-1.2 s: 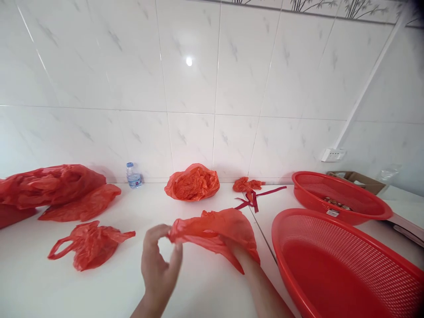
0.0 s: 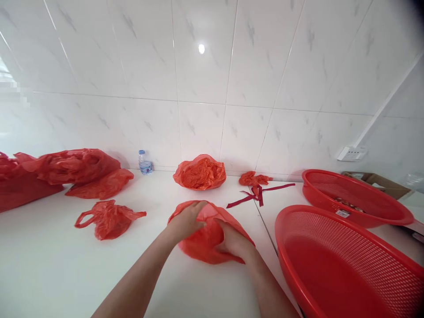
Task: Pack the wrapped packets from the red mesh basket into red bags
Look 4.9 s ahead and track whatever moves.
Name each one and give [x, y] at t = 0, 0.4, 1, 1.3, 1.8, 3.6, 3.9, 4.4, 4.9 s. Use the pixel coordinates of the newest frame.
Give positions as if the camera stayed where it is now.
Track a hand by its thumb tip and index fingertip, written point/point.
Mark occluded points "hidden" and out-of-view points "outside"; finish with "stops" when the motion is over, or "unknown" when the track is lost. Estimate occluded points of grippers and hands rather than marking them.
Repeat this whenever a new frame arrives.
red plastic bag: [209, 233] [211, 233] [210, 244] [210, 241] [208, 223] [204, 221] stops
red mesh basket: [354, 199] [354, 199] [354, 199] [354, 199] [354, 199] [354, 199] [354, 199] [286, 196] [293, 217]
left hand: [203, 226]/[203, 209] [193, 221]/[191, 218] [203, 231]/[207, 218] [196, 225]/[202, 213] [210, 251]/[215, 235] [205, 244]/[210, 232] stops
right hand: [217, 246]/[215, 222] [223, 223]/[219, 224] [220, 221]/[222, 230] [219, 227]/[219, 222] [225, 220]/[223, 208] outside/[306, 301] [291, 250]/[294, 231] [285, 225]/[277, 222] [300, 274]/[281, 256]

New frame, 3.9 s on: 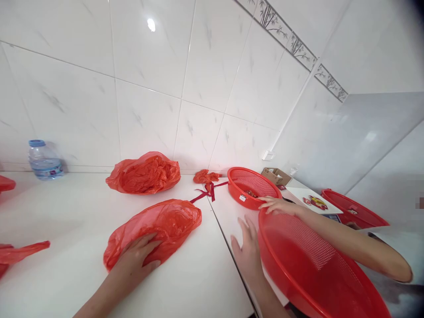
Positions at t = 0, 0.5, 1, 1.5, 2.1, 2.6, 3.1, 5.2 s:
red plastic bag: [154, 232] [154, 232] [154, 232] [154, 232] [158, 241] [156, 249] stops
red mesh basket: [253, 188] [233, 191] [237, 208] [255, 240] [255, 246] stops
handful of wrapped packets: [251, 193] [251, 193] [251, 193] [251, 193] [246, 265] [245, 265] [221, 222] [152, 247]
left hand: [154, 258]/[160, 242] [152, 257]/[159, 240] [155, 255]/[158, 240] [148, 247]/[152, 234] [127, 234]/[122, 230] [124, 233]/[124, 232] [129, 235]/[131, 233] [136, 235]/[135, 234]
right hand: [236, 236]/[238, 220] [232, 216]/[226, 214] [242, 254]/[229, 244] [243, 279]/[240, 267] [248, 279]/[239, 261] [253, 275]/[249, 272] [221, 223]/[224, 225] [238, 255]/[239, 262]

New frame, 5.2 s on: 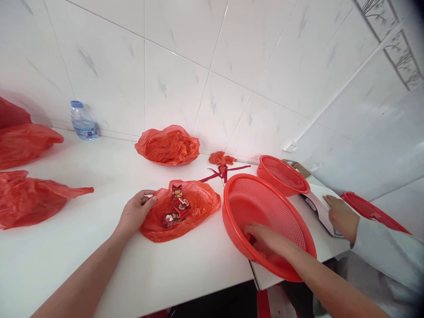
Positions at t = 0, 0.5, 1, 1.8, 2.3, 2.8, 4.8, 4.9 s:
red plastic bag: [178, 211] [178, 211] [180, 211] [180, 210] [180, 210] [180, 207] [196, 185] [192, 185]
red mesh basket: [267, 226] [267, 226] [267, 226] [270, 225] [281, 214] stops
small red wrapped packet: [251, 238] [257, 227] [264, 213] [189, 207] [189, 207] hidden hidden hidden
left hand: [159, 196]/[157, 196] [160, 196]/[157, 195] [157, 197]/[158, 197] [155, 199]/[157, 198] [153, 207]/[141, 195] [140, 181]/[139, 175] [184, 176]/[179, 173] [181, 180]/[174, 175]
right hand: [246, 231]/[247, 237] [265, 242]/[269, 244] [256, 212]/[257, 213] [241, 246]/[229, 229] [234, 241]/[227, 223] [218, 202]/[219, 182] unknown

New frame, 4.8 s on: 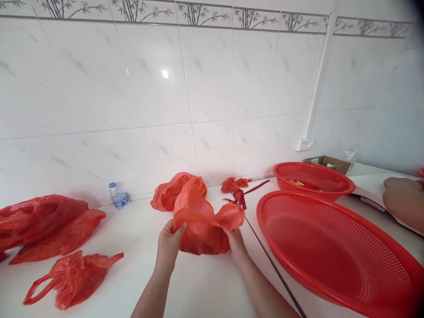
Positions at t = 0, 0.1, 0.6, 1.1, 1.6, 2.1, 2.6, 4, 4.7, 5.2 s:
red plastic bag: [204, 225] [203, 226] [201, 236] [200, 242] [204, 243] [204, 252] [203, 253] [202, 253] [203, 267] [205, 271]
left hand: [189, 220]/[187, 218] [187, 225]/[184, 221] [188, 242]/[192, 230] [185, 237]/[190, 231] [184, 237]/[191, 232] [183, 236]/[189, 234] [180, 236]/[186, 233] [180, 235]/[184, 234] [191, 242]/[198, 235] [190, 238]/[192, 245]

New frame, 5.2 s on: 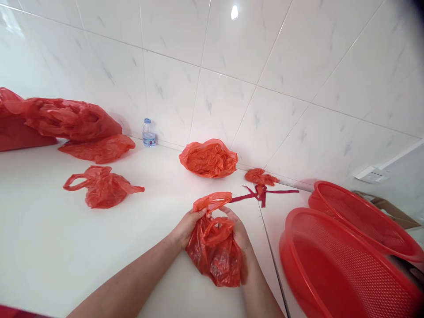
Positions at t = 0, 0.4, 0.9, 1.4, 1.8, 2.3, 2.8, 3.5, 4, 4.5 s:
red plastic bag: [215, 246] [216, 253] [217, 254] [215, 250] [213, 250] [215, 252] [217, 252] [232, 234] [231, 234] [221, 243]
left hand: [208, 209]/[208, 215] [219, 222]/[215, 220] [224, 233]/[222, 206] [212, 210]/[218, 208] [210, 208]/[217, 209] [217, 217]/[224, 216] [214, 221]/[225, 219] [211, 225]/[219, 230] [222, 251]/[221, 206] [222, 235]/[222, 228]
right hand: [228, 215]/[220, 209] [218, 218]/[224, 231] [219, 212]/[220, 220] [229, 211]/[220, 226] [215, 222]/[217, 211] [220, 220]/[217, 219] [225, 220]/[224, 210] [254, 212]/[258, 212] [246, 215]/[245, 200] [218, 218]/[220, 214]

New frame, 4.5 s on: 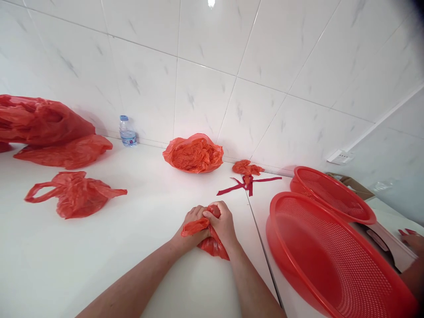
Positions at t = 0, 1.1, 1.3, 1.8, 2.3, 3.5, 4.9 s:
red plastic bag: [212, 235] [205, 219] [205, 220] [206, 220] [203, 218] [209, 223] [196, 219]
left hand: [212, 227]/[212, 221] [199, 217]/[201, 215] [209, 220]/[202, 193] [193, 202]/[198, 197] [190, 204]/[194, 198] [197, 215]/[200, 218] [186, 210]/[196, 206]
right hand: [207, 212]/[209, 208] [223, 204]/[231, 190] [224, 201]/[229, 193] [226, 202]/[226, 203] [223, 204]/[221, 200] unknown

